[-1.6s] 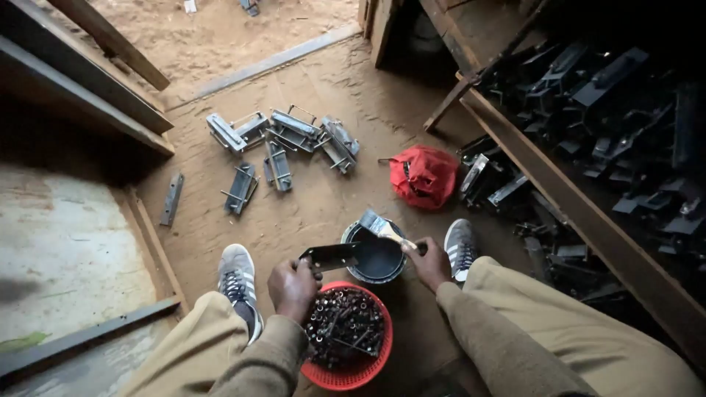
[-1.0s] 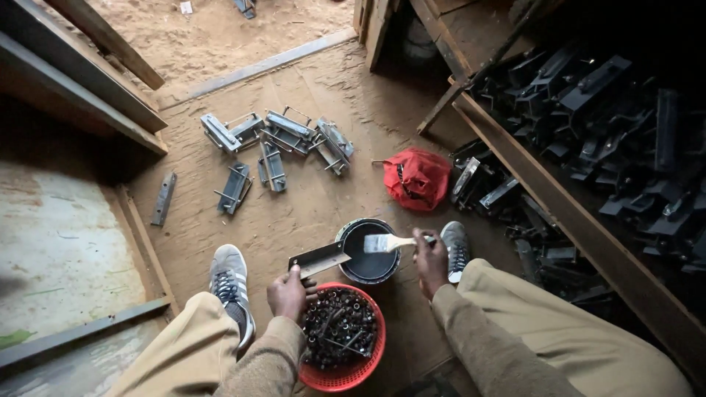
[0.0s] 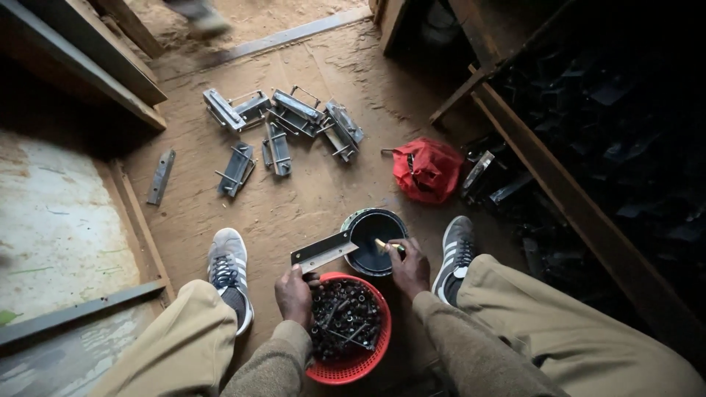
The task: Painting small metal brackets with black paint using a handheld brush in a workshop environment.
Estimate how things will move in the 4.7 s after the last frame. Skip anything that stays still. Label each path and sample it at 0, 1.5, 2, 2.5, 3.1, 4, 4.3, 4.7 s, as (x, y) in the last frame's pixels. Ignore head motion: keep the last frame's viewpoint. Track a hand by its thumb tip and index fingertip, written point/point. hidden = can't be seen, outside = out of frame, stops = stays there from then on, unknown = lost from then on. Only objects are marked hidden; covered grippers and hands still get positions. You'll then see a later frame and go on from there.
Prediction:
metal angle bracket with holes: (324, 251) (323, 253) (319, 252) (321, 254) (317, 239) stops
wooden-handled paintbrush: (384, 246) (351, 251) (349, 250) (374, 241) (338, 231) (326, 225) (327, 225) (329, 235)
left hand: (298, 267)/(310, 269) (302, 266)/(304, 273) (301, 265)/(306, 269) (300, 264)/(306, 269) (294, 246)/(304, 254) stops
right hand: (387, 246)/(389, 244) (372, 235)/(371, 246) (371, 233)/(368, 244) (396, 228)/(391, 238) (356, 233)/(353, 230) (342, 229)/(339, 223) (337, 223)/(338, 219) (344, 236)/(342, 232)

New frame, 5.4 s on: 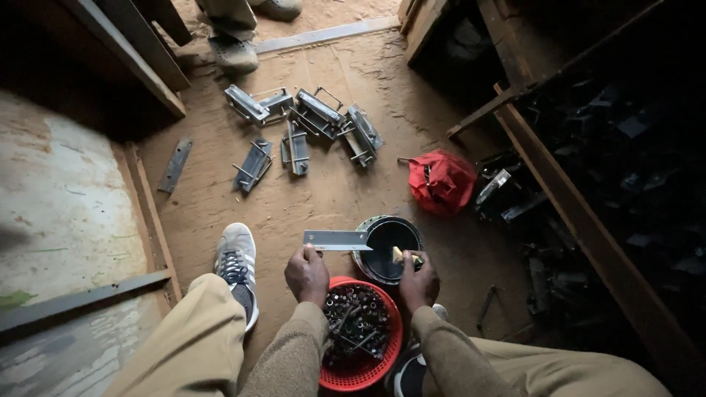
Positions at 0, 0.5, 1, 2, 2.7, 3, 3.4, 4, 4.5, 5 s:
metal angle bracket with holes: (336, 240) (336, 241) (335, 242) (335, 240) (336, 240) (335, 244) (334, 235) (362, 259) (371, 273) (372, 270)
wooden-handled paintbrush: (399, 256) (399, 261) (417, 254) (392, 245) (397, 249) (404, 250) (417, 245) (403, 244) (401, 248) (410, 244)
left hand: (307, 247)/(317, 258) (306, 248)/(315, 259) (305, 252)/(313, 260) (306, 247)/(315, 255) (307, 247)/(315, 259) (313, 251)/(320, 259) (316, 252)/(321, 258) (327, 269)/(336, 263) (352, 272)/(355, 266) (358, 291)/(352, 303)
right hand: (406, 254)/(405, 256) (405, 260)/(404, 261) (435, 256)/(433, 257) (410, 250)/(407, 247) (420, 252)/(418, 252) (420, 250)/(418, 252) (440, 251)/(434, 254) (436, 245)/(420, 243) (434, 257)/(417, 250) (443, 255)/(427, 249)

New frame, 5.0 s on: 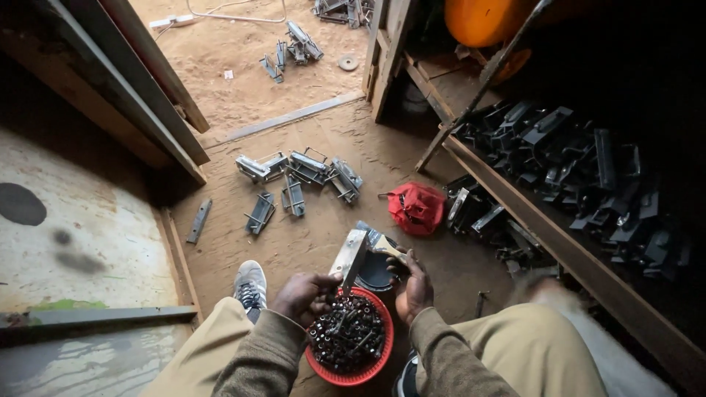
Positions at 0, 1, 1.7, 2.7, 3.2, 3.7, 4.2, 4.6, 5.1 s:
metal angle bracket with holes: (350, 259) (366, 231) (357, 227) (332, 228) (337, 226) (339, 225) (335, 225) (348, 199) (348, 204)
wooden-handled paintbrush: (384, 246) (409, 215) (403, 203) (376, 194) (382, 193) (385, 194) (352, 211) (348, 233) (352, 234)
left hand: (341, 277)/(338, 286) (351, 242)/(354, 249) (340, 238)/(345, 246) (326, 237)/(331, 246) (331, 237)/(335, 243) (332, 235)/(336, 243) (333, 232)/(338, 235) (346, 250)/(352, 234) (342, 246)/(352, 235)
right hand: (411, 250)/(398, 249) (419, 206)/(418, 210) (419, 201)/(416, 203) (397, 207)/(399, 203) (403, 204)/(405, 202) (404, 204)/(405, 201) (377, 236)/(372, 235) (350, 269)/(356, 255) (366, 309)/(368, 306)

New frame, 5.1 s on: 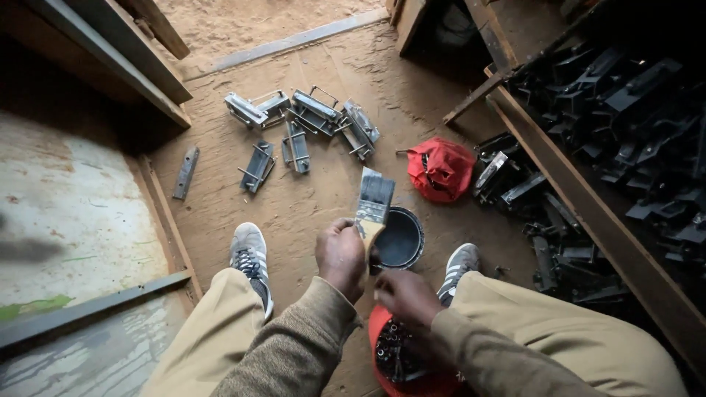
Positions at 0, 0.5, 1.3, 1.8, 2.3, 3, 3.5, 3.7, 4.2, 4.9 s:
metal angle bracket with holes: (367, 182) (365, 194) (370, 195) (372, 192) (366, 192) (360, 168) (378, 191) (394, 192) (400, 204) (399, 198)
wooden-handled paintbrush: (371, 221) (377, 224) (382, 225) (383, 223) (375, 225) (367, 212) (439, 170) (474, 185) (454, 175) (431, 200)
red plastic basket of nuts and bolts: (413, 352) (415, 343) (417, 346) (412, 343) (384, 346) (383, 330) stops
left hand: (357, 235)/(370, 223) (363, 230)/(374, 226) (365, 234)/(378, 226) (366, 229)/(378, 225) (362, 236)/(374, 229) (356, 228)/(362, 218) (369, 214)/(375, 220) (377, 215)/(382, 225) (378, 223)/(381, 235) (372, 221)/(378, 234)
right hand: (377, 295)/(379, 291) (353, 330)/(365, 331) (358, 325)/(368, 326) (361, 329)/(367, 328) (338, 301)/(337, 299) (368, 261)/(373, 270) (475, 170)/(467, 165) (508, 164)/(506, 166) (472, 172)/(470, 174) (459, 189)/(451, 190)

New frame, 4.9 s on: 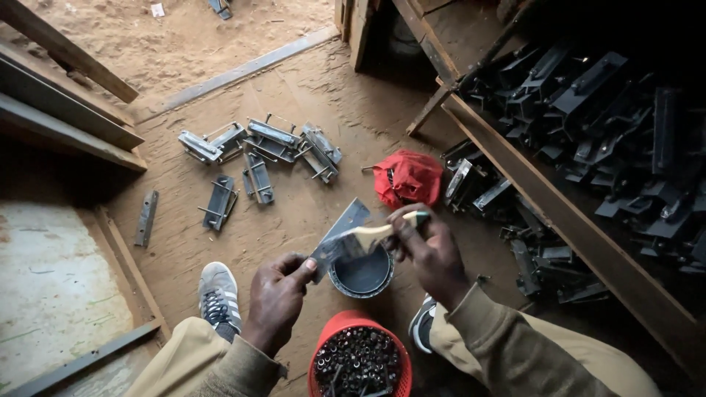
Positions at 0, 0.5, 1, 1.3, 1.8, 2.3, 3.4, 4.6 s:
metal angle bracket with holes: (341, 234) (337, 241) (336, 238) (325, 256) (317, 260) (306, 255) (282, 250) (276, 263)
wooden-handled paintbrush: (370, 236) (374, 222) (387, 219) (383, 243) (369, 260) (355, 280) (329, 269) (318, 270)
open paint can: (361, 266) (361, 266) (361, 266) (361, 266) (361, 266) (361, 266) (338, 263) (314, 273)
left hand: (314, 263)/(321, 276) (314, 263)/(320, 278) (311, 263)/(317, 280) (309, 273)/(312, 283) (307, 274)/(308, 287) (308, 269)/(309, 271) (280, 267)/(287, 270) (264, 294)/(277, 299)
right hand: (397, 221)/(390, 222) (379, 248)/(378, 238) (393, 233)/(395, 226) (397, 233)/(393, 234) (370, 261)/(370, 257) (354, 303)/(353, 290) (336, 264)/(334, 262) (323, 273)/(325, 265)

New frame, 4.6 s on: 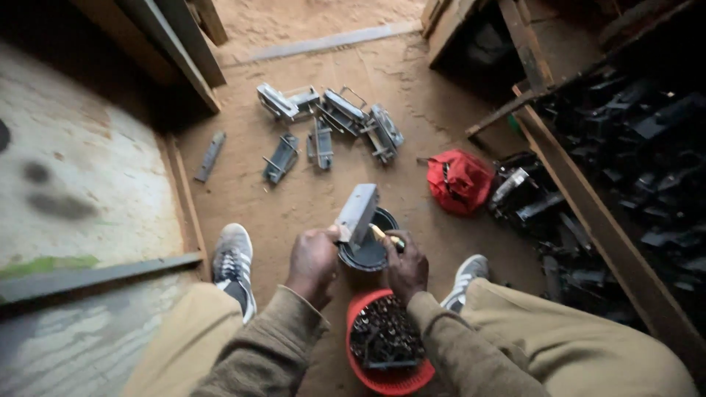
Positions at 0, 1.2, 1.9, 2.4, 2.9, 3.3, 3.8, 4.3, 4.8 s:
metal angle bracket with holes: (356, 215) (352, 229) (370, 232) (367, 231) (375, 234) (377, 236) (369, 233) (374, 235) (374, 239)
wooden-handled paintbrush: (382, 235) (436, 225) (425, 215) (408, 246) (438, 226) (442, 214) (418, 251) (443, 218) (452, 209)
left hand: (340, 241)/(349, 249) (323, 242)/(326, 251) (344, 243)/(342, 254) (337, 245)/(333, 254) (345, 246)/(342, 256) (348, 246)/(342, 257) (338, 247)/(336, 256) (344, 245)/(338, 255) (343, 245)/(343, 259)
right hand: (387, 238)/(388, 232) (473, 204)/(461, 210) (457, 195)/(442, 203) (418, 272)/(417, 265) (466, 222)/(450, 224) (476, 203)/(464, 206) (439, 263)/(433, 258) (443, 234)/(445, 229) (460, 218)/(456, 219)

